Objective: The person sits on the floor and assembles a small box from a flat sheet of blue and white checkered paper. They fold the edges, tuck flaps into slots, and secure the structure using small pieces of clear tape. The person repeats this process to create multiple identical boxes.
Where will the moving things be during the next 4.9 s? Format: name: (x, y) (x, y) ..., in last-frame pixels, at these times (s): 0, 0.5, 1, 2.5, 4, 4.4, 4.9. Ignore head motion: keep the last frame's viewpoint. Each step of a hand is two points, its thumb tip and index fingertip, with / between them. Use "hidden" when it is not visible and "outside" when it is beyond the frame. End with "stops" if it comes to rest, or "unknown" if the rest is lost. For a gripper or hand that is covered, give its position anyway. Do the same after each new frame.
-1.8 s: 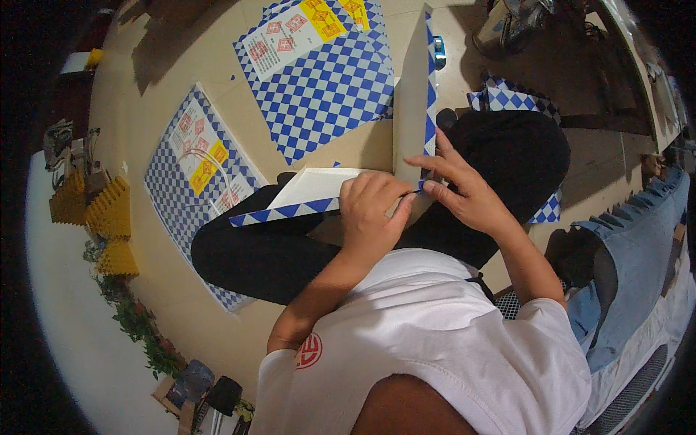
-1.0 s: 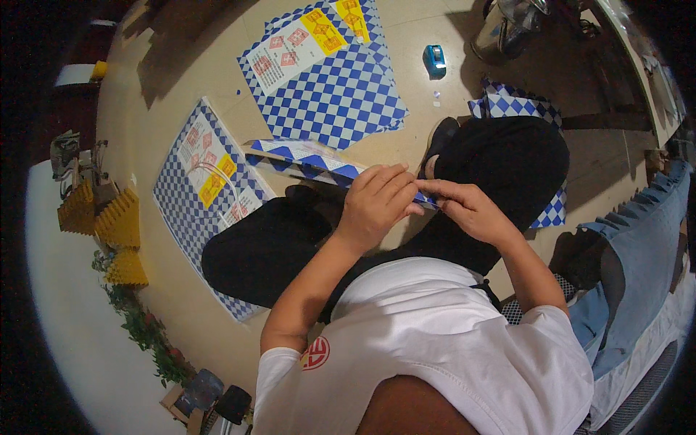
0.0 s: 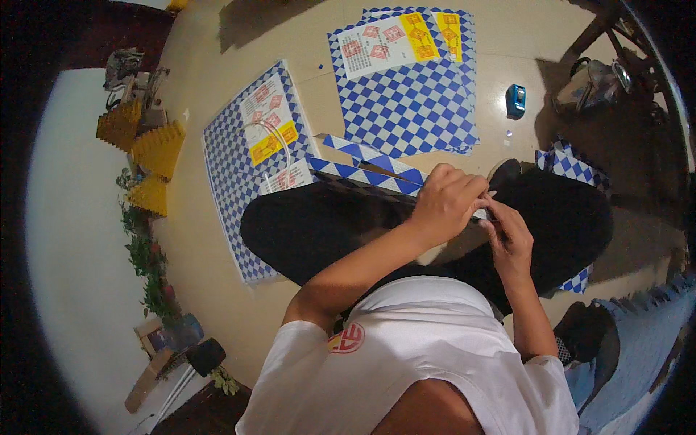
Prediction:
blue and white checkered paper box: (389, 177) (400, 187) (400, 189) (386, 156) (385, 135) (390, 130) (392, 130)
left hand: (486, 206)/(480, 193) (397, 199)/(390, 177) (392, 178)/(385, 173) (376, 161)/(382, 146) (384, 163)/(378, 148) (389, 155)/(378, 145) (389, 153)/(379, 143)
right hand: (482, 222)/(487, 199) (490, 217)/(491, 197) (492, 215)/(489, 192) (454, 168)/(443, 160) (522, 112)/(524, 115) (513, 115)/(512, 119) (513, 121)/(509, 122)

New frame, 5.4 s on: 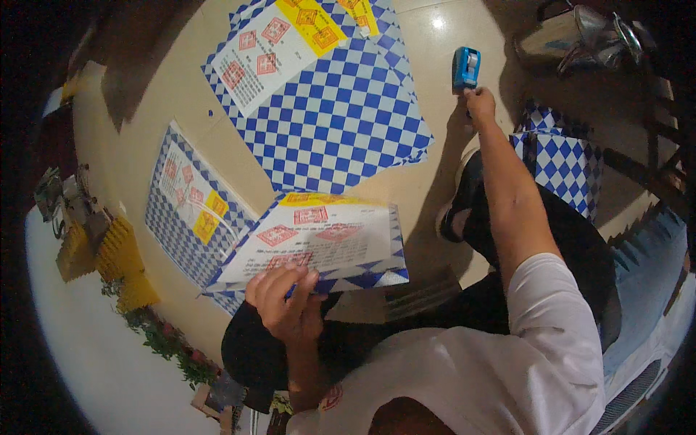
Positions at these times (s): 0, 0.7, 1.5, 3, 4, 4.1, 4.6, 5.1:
blue and white checkered paper box: (315, 246) (307, 272) (303, 284) (302, 272) (338, 302) (348, 309) (386, 318) (391, 319)
small piece of clear tape: (468, 91) (399, 225) (406, 268) hidden hidden hidden hidden hidden
left hand: (317, 288)/(312, 274) (327, 277)/(315, 263) (329, 280)/(316, 265) (327, 275)/(316, 263) (270, 283)/(243, 260) (288, 282)/(263, 252) (317, 282)/(301, 253) (321, 279)/(307, 259)
right hand: (464, 95)/(471, 97) (406, 235)/(392, 220) (404, 275)/(368, 232) (407, 230)/(393, 212) (423, 326)/(415, 316) (418, 345)/(412, 331) (367, 303)/(352, 274) (337, 277)/(326, 264)

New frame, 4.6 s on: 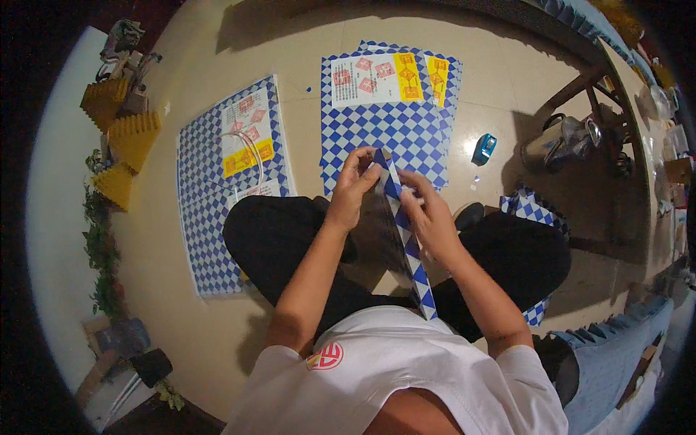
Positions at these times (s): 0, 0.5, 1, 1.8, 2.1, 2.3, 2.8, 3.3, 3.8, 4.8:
left hand: (380, 168)/(376, 152) (379, 172)/(378, 156) (387, 165)/(387, 158) (383, 157)/(388, 154) (386, 155)/(395, 154) (390, 153)/(399, 148) (394, 152)/(406, 144) (395, 168)/(393, 152) (375, 146)/(392, 158) (410, 152)/(417, 147)
right hand: (401, 199)/(403, 174) (398, 166)/(391, 161) (401, 168)/(397, 159) (399, 172)/(399, 152) (404, 170)/(402, 149) (404, 160)/(405, 149) (398, 155)/(401, 149) (413, 177)/(404, 158) (412, 160)/(413, 155) (414, 150)/(416, 143)

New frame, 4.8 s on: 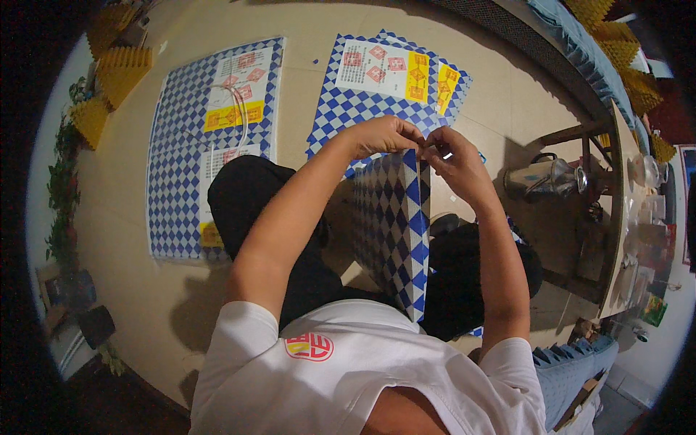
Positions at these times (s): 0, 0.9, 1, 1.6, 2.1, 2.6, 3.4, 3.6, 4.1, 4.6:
left hand: (418, 152)/(424, 149) (423, 151)/(428, 152) (424, 152)/(429, 153) (405, 130)/(407, 150) (416, 134)/(419, 154) (412, 143)/(424, 150) (413, 152)/(422, 152) (412, 153)/(419, 151) (412, 151)/(423, 150) (417, 161)/(421, 151)
right hand: (426, 152)/(429, 145) (431, 166)/(431, 155) (433, 168)/(435, 155) (417, 164)/(416, 157) (419, 158)/(417, 158) (425, 154)/(422, 157) (422, 154)/(423, 153) (420, 155)/(421, 154) (422, 158)/(423, 156) (428, 153)/(427, 157)

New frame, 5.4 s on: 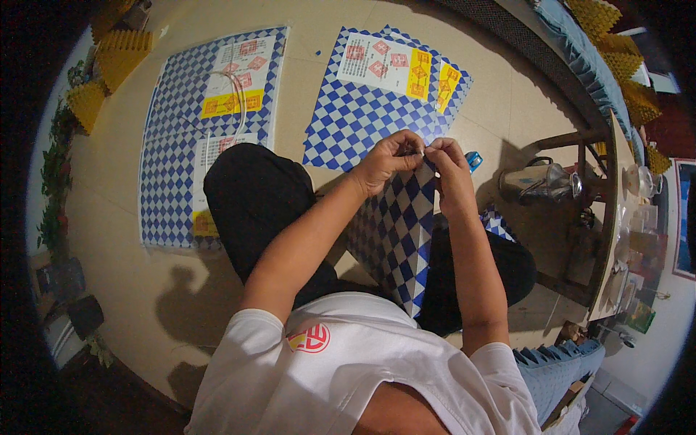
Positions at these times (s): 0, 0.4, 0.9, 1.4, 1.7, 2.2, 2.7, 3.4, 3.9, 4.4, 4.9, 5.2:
blue and white checkered paper box: (397, 232) (397, 230) (398, 230) (413, 223) (434, 191) (441, 238) (433, 244) (426, 252) (430, 250) (409, 238) (392, 235) (395, 234)
left hand: (420, 157)/(420, 148) (420, 151)/(422, 147) (416, 158)/(420, 157) (439, 166)/(442, 154) (451, 174)/(449, 153) (471, 175)/(474, 160) (459, 170)/(462, 161) (456, 170)/(463, 167) (446, 192)/(457, 186) (410, 155)/(419, 154) (403, 154)/(404, 147) (395, 149)/(403, 155)
right hand: (430, 148)/(432, 150) (428, 152)/(425, 159) (431, 153)/(433, 161) (438, 199)/(448, 179) (452, 198)/(472, 171) (449, 227)/(484, 188) (475, 185)/(486, 174) (464, 179)/(484, 174) (472, 186)/(465, 184) (421, 196)/(427, 172) (402, 178)/(406, 163) (398, 208)/(401, 181)

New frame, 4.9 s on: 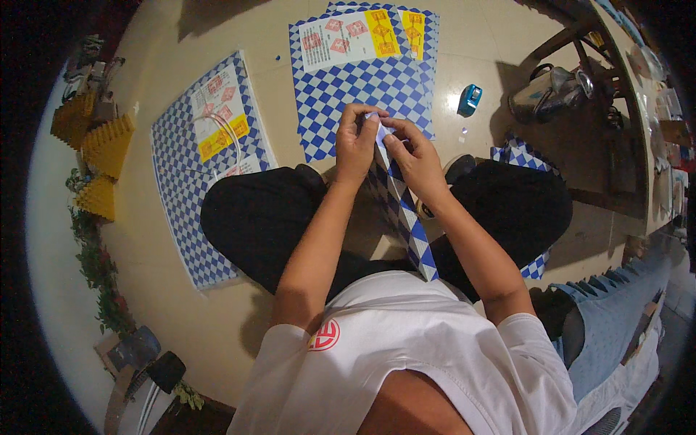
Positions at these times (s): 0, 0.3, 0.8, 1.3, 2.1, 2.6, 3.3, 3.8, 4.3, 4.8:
blue and white checkered paper box: (398, 201) (397, 200) (386, 190) (383, 184) (372, 150) (378, 134) (382, 125) (382, 125) (374, 140) (382, 164)
small piece of clear tape: hidden hidden hidden hidden hidden hidden (463, 117) (463, 131) (419, 92) (390, 152)
left hand: (376, 117)/(375, 110) (362, 117)/(376, 118) (349, 108)/(363, 108) (348, 111)/(357, 109) (323, 92)/(333, 88) (331, 91)/(334, 95) (332, 89)/(335, 94) (332, 89)/(335, 93) (341, 83)/(348, 84) (343, 88)/(350, 89)
right hand: (385, 141)/(384, 124) (390, 173)/(384, 145) (392, 187)/(383, 157) (412, 221)/(405, 196) (447, 118)/(446, 111) (471, 114)/(474, 112) (468, 116)/(464, 118) (459, 130)/(459, 134) (417, 87)/(417, 89) (394, 159)/(399, 152)

